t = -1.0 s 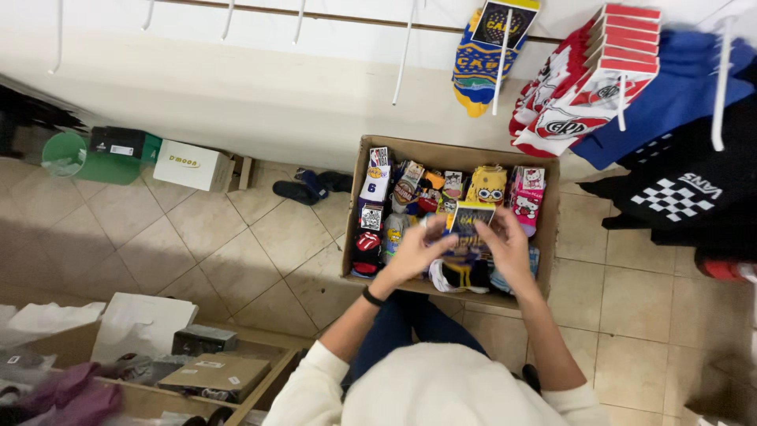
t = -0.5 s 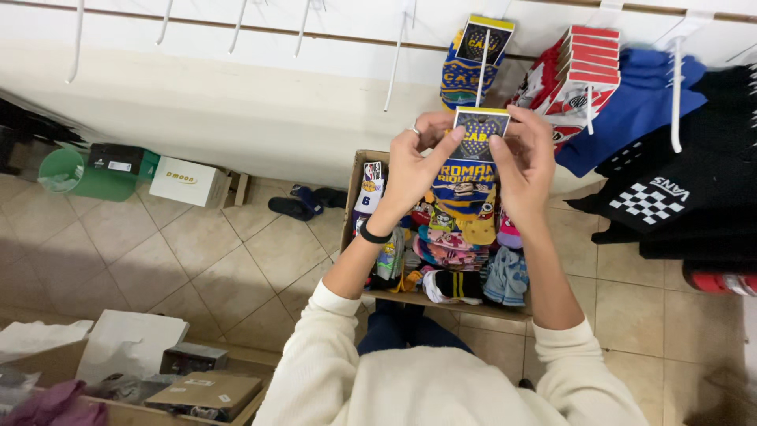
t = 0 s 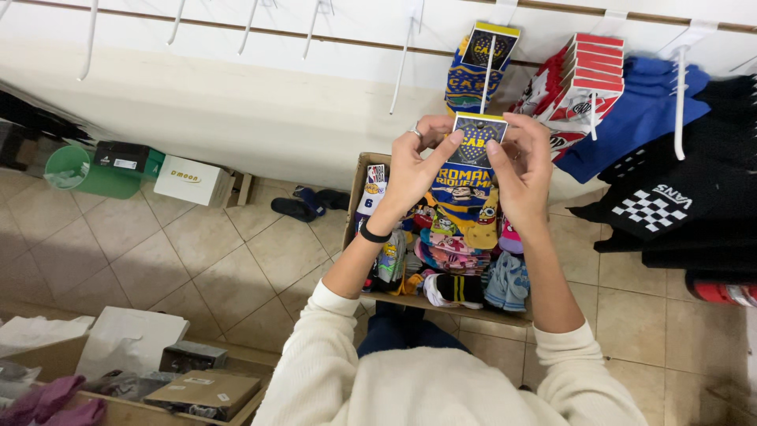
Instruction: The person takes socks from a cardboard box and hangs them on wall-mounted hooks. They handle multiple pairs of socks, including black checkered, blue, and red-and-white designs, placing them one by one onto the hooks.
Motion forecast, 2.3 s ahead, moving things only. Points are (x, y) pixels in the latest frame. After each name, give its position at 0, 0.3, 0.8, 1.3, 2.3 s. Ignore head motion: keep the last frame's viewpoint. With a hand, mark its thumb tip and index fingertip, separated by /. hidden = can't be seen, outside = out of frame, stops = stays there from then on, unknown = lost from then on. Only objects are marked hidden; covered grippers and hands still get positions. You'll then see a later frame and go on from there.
blue and yellow Roman Riquelme socks: (467, 176) (472, 158) (480, 94) (480, 90) (487, 97)
left hand: (464, 134)/(463, 123) (466, 121)/(465, 109) (474, 64)/(470, 47) (458, 77)/(453, 53) (410, 213)/(405, 208)
right hand: (488, 141)/(506, 114) (497, 125)/(510, 99) (505, 62)/(517, 40) (493, 90)/(517, 58) (437, 268)/(435, 261)

